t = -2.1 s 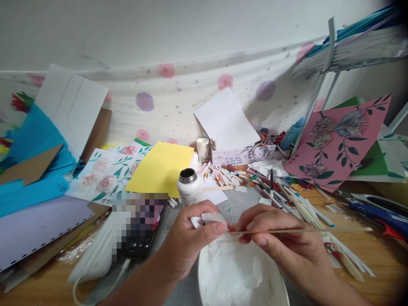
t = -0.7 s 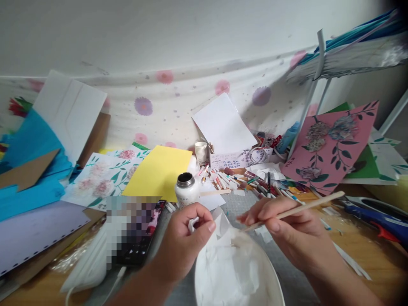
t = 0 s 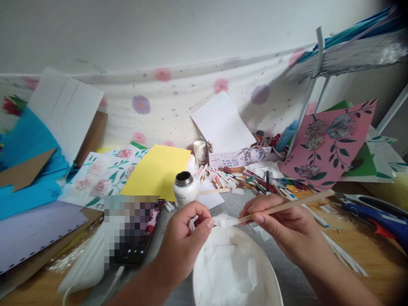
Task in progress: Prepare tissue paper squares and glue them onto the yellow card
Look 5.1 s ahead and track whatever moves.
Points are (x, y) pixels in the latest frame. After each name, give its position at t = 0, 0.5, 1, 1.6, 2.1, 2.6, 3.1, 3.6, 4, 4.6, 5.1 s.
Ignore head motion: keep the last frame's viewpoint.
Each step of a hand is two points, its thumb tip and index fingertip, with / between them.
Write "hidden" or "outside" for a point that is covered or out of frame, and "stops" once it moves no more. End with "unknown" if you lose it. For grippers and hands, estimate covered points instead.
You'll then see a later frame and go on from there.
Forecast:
long flat wooden stick: (284, 207) (292, 201) (283, 223) (286, 215) (283, 214) (292, 218) (304, 240) (302, 238) (294, 217) (296, 208) (284, 221)
small stack of white tissue squares: (220, 221) (211, 213) (225, 237) (223, 236) (204, 212) (221, 217) (223, 220) (219, 227) (220, 220) (225, 222) (221, 229)
left hand: (212, 217)/(208, 229) (203, 209)/(202, 219) (220, 236)/(217, 241) (216, 233)/(213, 237) (203, 207)/(206, 200) (217, 225)/(214, 220) (218, 221)/(214, 223) (220, 232)/(216, 225) (219, 229)/(213, 209) (218, 228)/(224, 233) (221, 227)/(215, 239)
right hand: (252, 215)/(247, 219) (268, 212)/(266, 213) (263, 247)/(259, 251) (269, 234)/(266, 234) (256, 229)/(253, 229) (255, 227)/(252, 229) (249, 240)/(243, 241) (245, 234)/(240, 236) (254, 221)/(251, 220) (264, 214)/(263, 210) (246, 230)/(241, 231)

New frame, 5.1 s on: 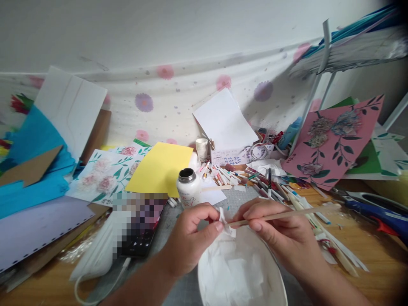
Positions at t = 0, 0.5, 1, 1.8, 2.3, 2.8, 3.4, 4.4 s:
long flat wooden stick: (286, 215) (295, 198) (299, 202) (295, 225) (296, 208) (291, 207) (282, 241) (280, 226)
small stack of white tissue squares: (224, 223) (223, 215) (222, 215) (223, 218) (230, 219) (225, 217) (220, 212) (224, 228)
left hand: (223, 222)/(218, 233) (219, 213)/(215, 225) (217, 211)/(218, 218) (222, 222)/(216, 233) (220, 218)/(219, 222) (218, 217)/(211, 226) (216, 211)/(209, 222) (222, 220)/(217, 236)
right hand: (248, 224)/(244, 224) (272, 205)/(270, 204) (284, 213)/(284, 213) (251, 229)/(244, 229) (259, 214)/(257, 214) (258, 215)/(255, 215) (262, 266)/(251, 273) (256, 234)/(248, 237)

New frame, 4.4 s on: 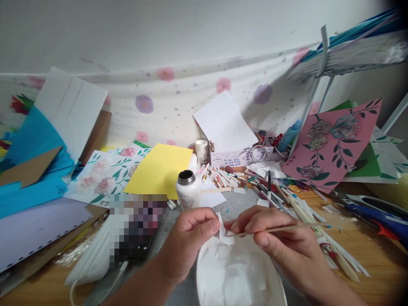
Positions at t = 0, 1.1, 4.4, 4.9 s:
long flat wooden stick: (280, 229) (297, 228) hidden hidden
small stack of white tissue squares: (224, 231) (227, 234) (142, 200) (140, 197)
left hand: (221, 223)/(216, 239) (226, 229)/(220, 243) (142, 192)/(142, 204) (140, 192)/(140, 202)

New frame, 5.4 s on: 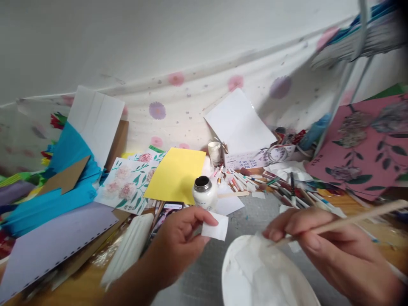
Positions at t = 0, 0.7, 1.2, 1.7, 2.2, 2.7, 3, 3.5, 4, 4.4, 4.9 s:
long flat wooden stick: (341, 223) (343, 232) (330, 228) (339, 236) (345, 236) (346, 237) (346, 238) (345, 238) (347, 255) (346, 223) (352, 205)
small stack of white tissue squares: (215, 227) (243, 228) (249, 241) (250, 240) (251, 241) (253, 244) (253, 244) (252, 241) (248, 234) (248, 233) (239, 224)
left hand: (206, 240)/(212, 230) (241, 228)/(242, 231) (253, 239)/(253, 244) (256, 245)/(252, 244) (256, 247)/(253, 244) (257, 249)/(256, 247) (256, 248)/(254, 247) (252, 243)/(243, 228) (251, 247)/(244, 247) (238, 230)/(237, 237) (234, 222)/(233, 228)
right hand: (307, 238)/(295, 241) (303, 241)/(296, 239) (298, 236)/(291, 232) (302, 245)/(292, 238) (303, 246)/(291, 242) (305, 247)/(294, 246) (305, 248)/(292, 249) (299, 249)/(287, 256) (279, 251)/(276, 257) (299, 228)/(293, 235) (311, 208)/(307, 211)

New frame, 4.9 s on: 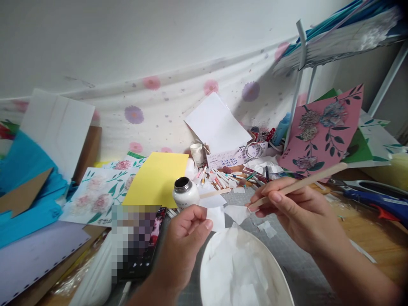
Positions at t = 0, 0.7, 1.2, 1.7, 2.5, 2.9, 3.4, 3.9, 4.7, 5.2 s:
long flat wooden stick: (298, 185) (280, 218) (283, 215) (285, 220) (290, 212) (296, 196) (290, 223) (284, 213) (288, 218) (287, 232)
small stack of white tissue squares: (215, 219) (220, 224) (224, 231) (224, 234) (225, 227) (222, 226) (215, 221) (223, 229) (224, 226) (222, 230)
left hand: (211, 218)/(210, 225) (222, 230)/(218, 236) (222, 229)/(220, 241) (222, 229)/(218, 244) (219, 230)/(218, 239) (214, 226)/(213, 234) (212, 222)/(208, 229) (219, 229)/(218, 240) (222, 230)/(223, 237) (219, 226)/(218, 234)
right hand: (270, 194)/(267, 196) (252, 232)/(239, 233) (249, 227)/(238, 234) (251, 232)/(237, 235) (253, 222)/(243, 233) (273, 208)/(267, 210) (276, 250)/(268, 262) (252, 226)/(242, 232) (249, 225)/(240, 234) (244, 236)/(233, 243)

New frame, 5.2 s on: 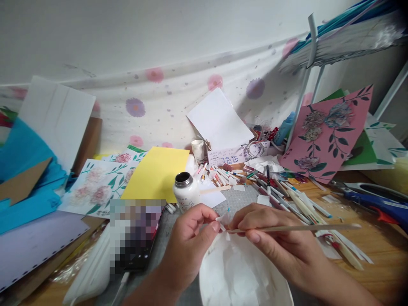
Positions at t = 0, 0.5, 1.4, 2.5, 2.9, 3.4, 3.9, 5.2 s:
long flat wooden stick: (292, 229) (295, 222) (292, 214) (294, 234) (299, 235) (297, 228) (306, 200) (265, 215)
small stack of white tissue squares: (223, 225) (225, 225) (227, 227) (223, 218) (223, 217) (224, 220) (220, 222) (212, 220)
left hand: (220, 221)/(218, 229) (224, 218)/(222, 228) (223, 223)/(223, 227) (218, 230)/(218, 235) (222, 229)/(219, 235) (221, 231)/(219, 237) (216, 230)/(214, 235) (216, 216)/(221, 225)
right hand: (246, 232)/(236, 238) (254, 227)/(241, 229) (255, 223)/(245, 230) (247, 238)/(237, 244) (251, 239)/(239, 244) (250, 231)/(239, 235) (269, 206)/(261, 208) (249, 221)/(255, 235)

